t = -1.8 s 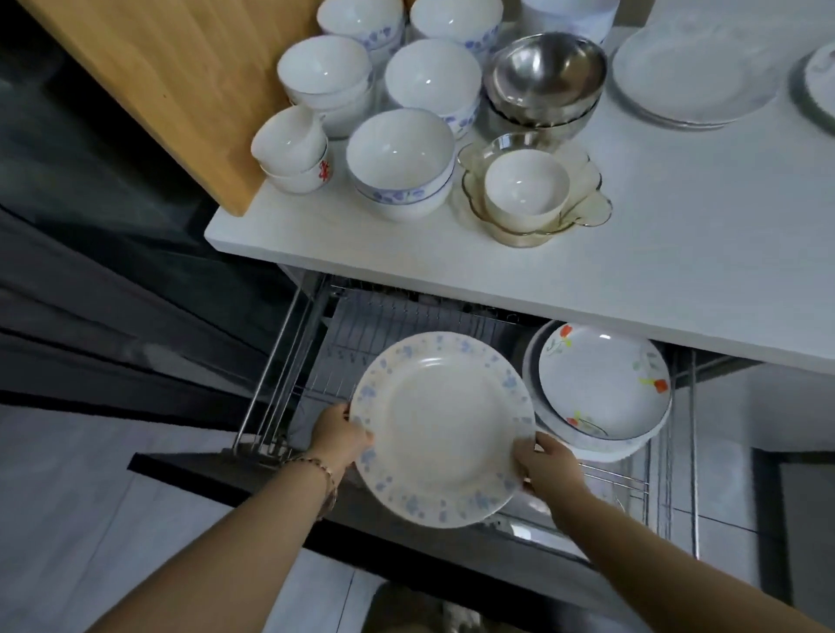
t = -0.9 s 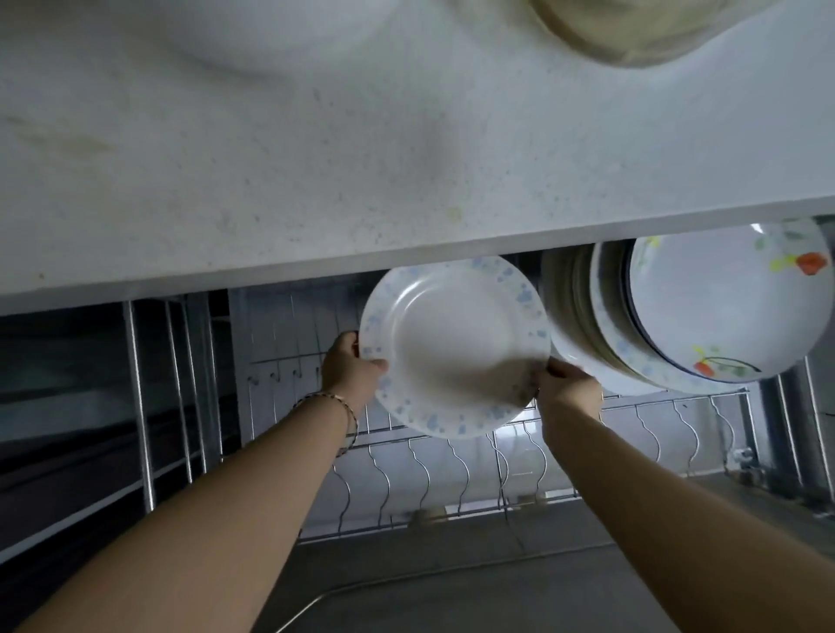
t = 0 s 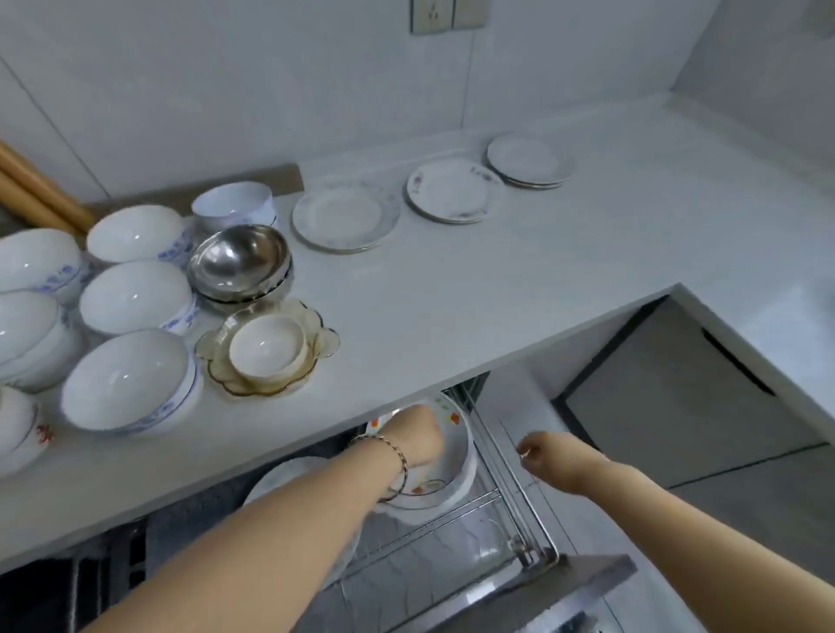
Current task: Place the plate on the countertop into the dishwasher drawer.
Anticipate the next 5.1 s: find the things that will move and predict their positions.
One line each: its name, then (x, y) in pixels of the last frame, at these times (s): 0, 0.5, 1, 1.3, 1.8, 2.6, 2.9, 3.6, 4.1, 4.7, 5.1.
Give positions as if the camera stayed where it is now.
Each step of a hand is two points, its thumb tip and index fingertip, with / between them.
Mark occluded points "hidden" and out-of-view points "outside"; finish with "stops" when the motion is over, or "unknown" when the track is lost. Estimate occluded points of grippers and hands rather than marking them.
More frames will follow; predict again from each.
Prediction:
white plates with blue floral rim: (528, 159) (528, 159) (528, 159) (528, 159) (535, 159) (579, 164) (607, 190) (608, 387) (455, 557) (306, 559) (301, 525)
left hand: (428, 433)/(430, 454) (643, 319)/(665, 322) (611, 228)/(621, 229) (559, 170)/(560, 173) (506, 144)/(493, 152) (535, 152)/(538, 157) (560, 187)/(564, 189) (553, 435)/(575, 434) (363, 629)/(383, 631) (225, 596)/(239, 599) (246, 537)/(249, 528)
right hand: (523, 457)/(517, 450) (760, 310)/(763, 322) (723, 219)/(706, 229) (657, 164)/(649, 177) (575, 157)/(588, 162) (622, 149)/(630, 152) (652, 161)/(656, 172) (638, 314)/(639, 336) (501, 468)/(496, 485) (363, 519)/(362, 505) (357, 517)/(358, 503)

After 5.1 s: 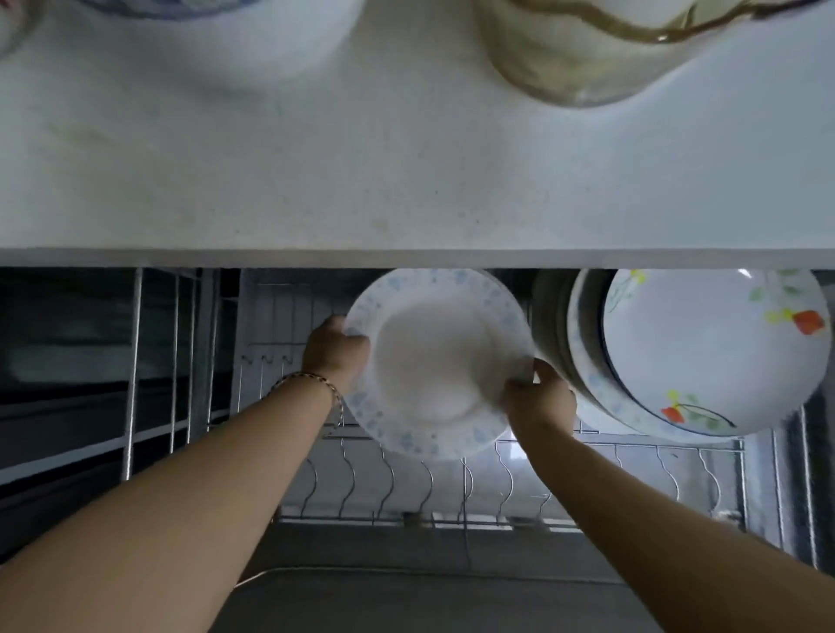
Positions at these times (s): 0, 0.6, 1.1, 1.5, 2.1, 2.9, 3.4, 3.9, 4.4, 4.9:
left hand: (359, 341)/(364, 328) (382, 340)/(360, 305) (380, 368)/(392, 366) outside unknown
right hand: (520, 387)/(520, 363) (519, 384)/(526, 363) (542, 442)/(542, 439) outside unknown

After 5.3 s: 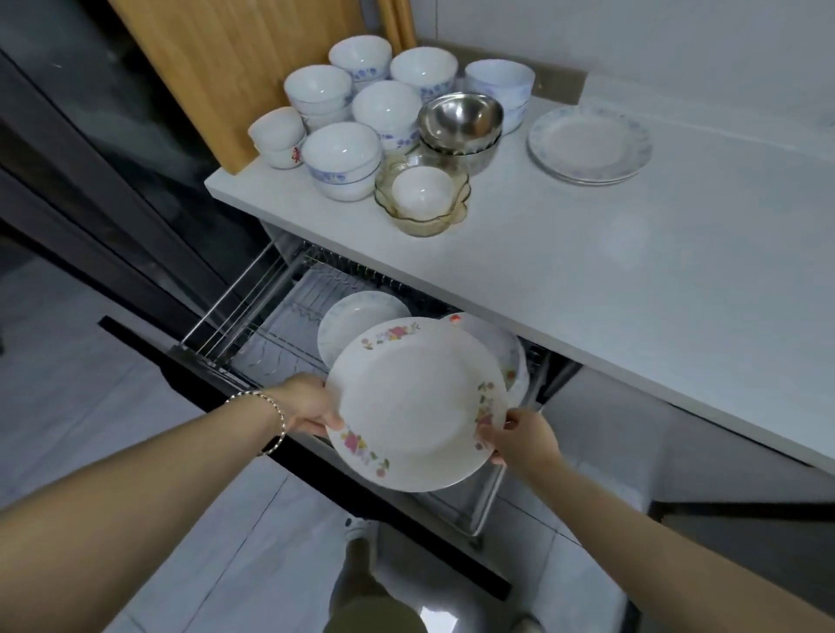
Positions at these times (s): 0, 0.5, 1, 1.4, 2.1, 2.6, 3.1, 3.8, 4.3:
white plate with red flowers: (416, 403) (343, 344) (362, 334) (364, 327) (359, 317) stops
white plates with blue floral rim: (590, 144) (590, 144) (590, 144) (590, 144) (590, 144) (590, 144) (590, 144) (591, 149) (672, 163)
left hand: (336, 428)/(342, 406) (297, 351)/(303, 347) (319, 332)/(321, 332) (324, 336)/(330, 317) (470, 362)/(477, 366) (750, 348)/(742, 347) (633, 179)/(653, 178) (551, 154)/(553, 157) (601, 177)/(612, 170)
right hand: (481, 427)/(480, 430) (383, 367)/(380, 381) (391, 365)/(393, 375) (386, 370)/(397, 367) (528, 410)/(530, 405) outside (809, 230)/(784, 227) (641, 158)/(640, 169) (734, 186)/(747, 182)

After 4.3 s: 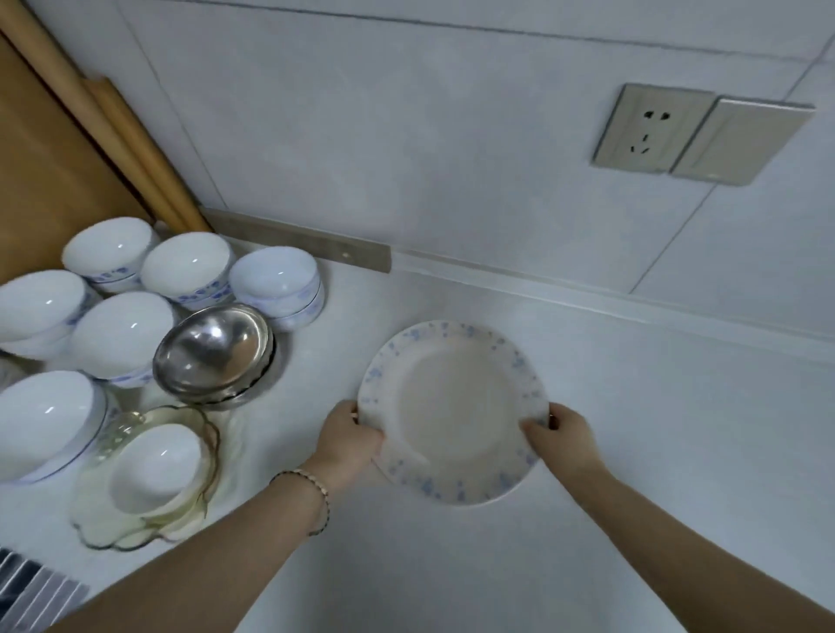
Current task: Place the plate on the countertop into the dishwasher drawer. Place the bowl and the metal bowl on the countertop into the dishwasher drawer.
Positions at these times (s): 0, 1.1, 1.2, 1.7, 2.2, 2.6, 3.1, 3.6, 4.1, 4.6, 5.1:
white plates with blue floral rim: (453, 411) outside outside outside outside (148, 620) (130, 628) stops
scalloped glass dish with small white bowl: (153, 474) (153, 474) (153, 474) (153, 474) (153, 474) (153, 474) (153, 474) (153, 473) outside outside (56, 541)
left hand: (376, 435)/(381, 433) outside outside outside (60, 631)/(77, 613) (81, 603)/(108, 569) (50, 626)/(77, 612) outside outside outside (31, 552)/(38, 516)
right hand: (527, 427)/(533, 437) outside outside outside outside outside outside (111, 530)/(150, 510) outside outside (52, 582)/(67, 565)

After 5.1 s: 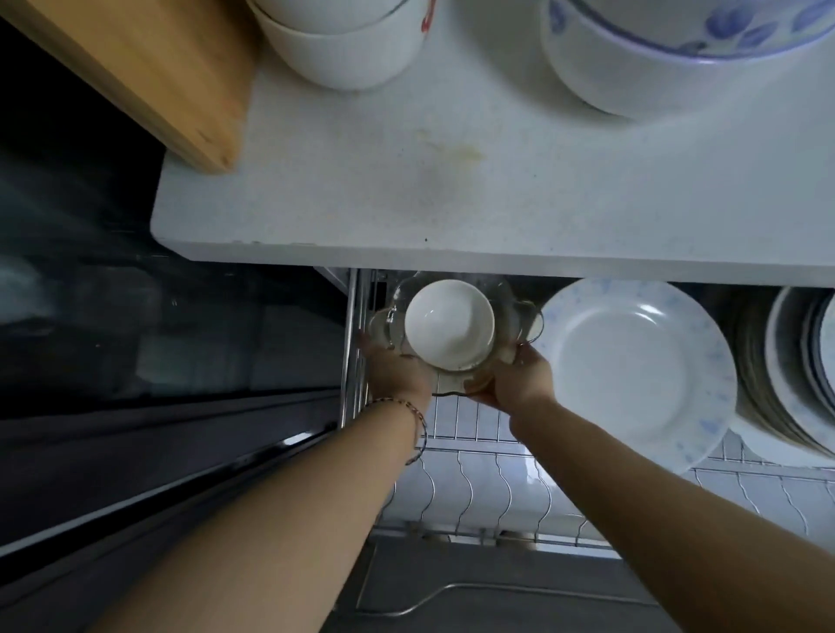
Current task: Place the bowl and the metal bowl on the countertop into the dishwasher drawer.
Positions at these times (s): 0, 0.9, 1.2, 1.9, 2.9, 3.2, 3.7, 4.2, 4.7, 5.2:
stacked white bowls with blue trim: (685, 46) (685, 46) (685, 46) outside outside outside outside stops
left hand: (410, 353)/(377, 316) (432, 381)/(440, 361) (598, 51)/(589, 53) outside outside/(819, 551) outside outside (706, 40)/(707, 30) outside outside
right hand: (481, 373)/(484, 351) (492, 389)/(481, 397) (826, 140)/(815, 180) outside outside outside outside outside outside outside

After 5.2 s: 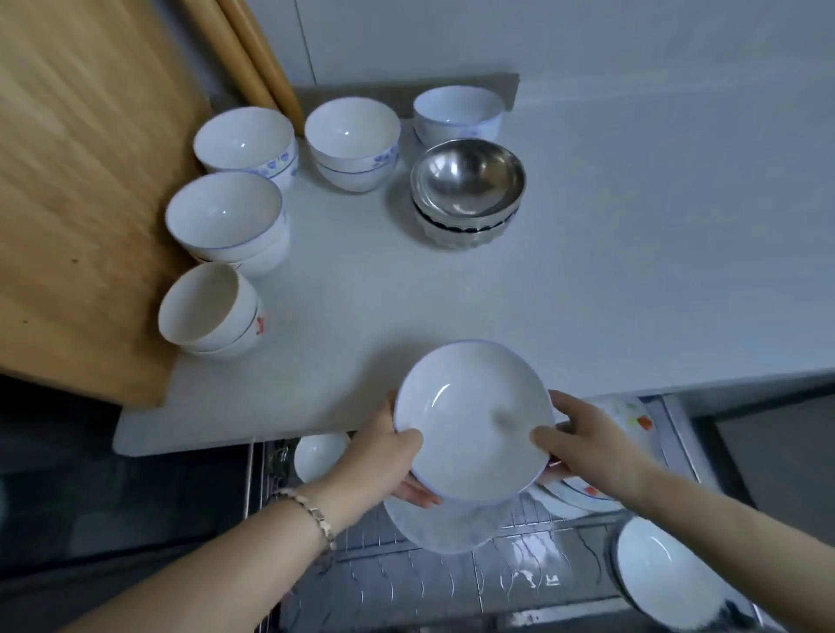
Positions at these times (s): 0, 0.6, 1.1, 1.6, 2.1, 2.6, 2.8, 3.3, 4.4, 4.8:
stacked white bowls with blue trim: (474, 420) (698, 583) (676, 573) (683, 573) (684, 572) (673, 549) stops
stacked metal bowls: (467, 189) (467, 189) (467, 189) (467, 189) (467, 189) (467, 189) (467, 189) (433, 253) (373, 598) (389, 599)
left hand: (406, 442)/(425, 402) (652, 583)/(637, 539) (644, 582)/(621, 533) (628, 560)/(610, 521) (634, 547)/(601, 526) (428, 384)/(445, 381) (345, 330)/(360, 324) (360, 306)/(343, 292) (339, 593)/(332, 578) (355, 601)/(344, 598)
right hand: (531, 440)/(509, 413) (739, 555)/(707, 517) (713, 537)/(688, 514) (707, 526)/(666, 500) (698, 529)/(671, 494) (523, 345)/(520, 344) (467, 213)/(475, 246) (457, 297)/(455, 295) (416, 595)/(412, 570) (417, 587)/(428, 564)

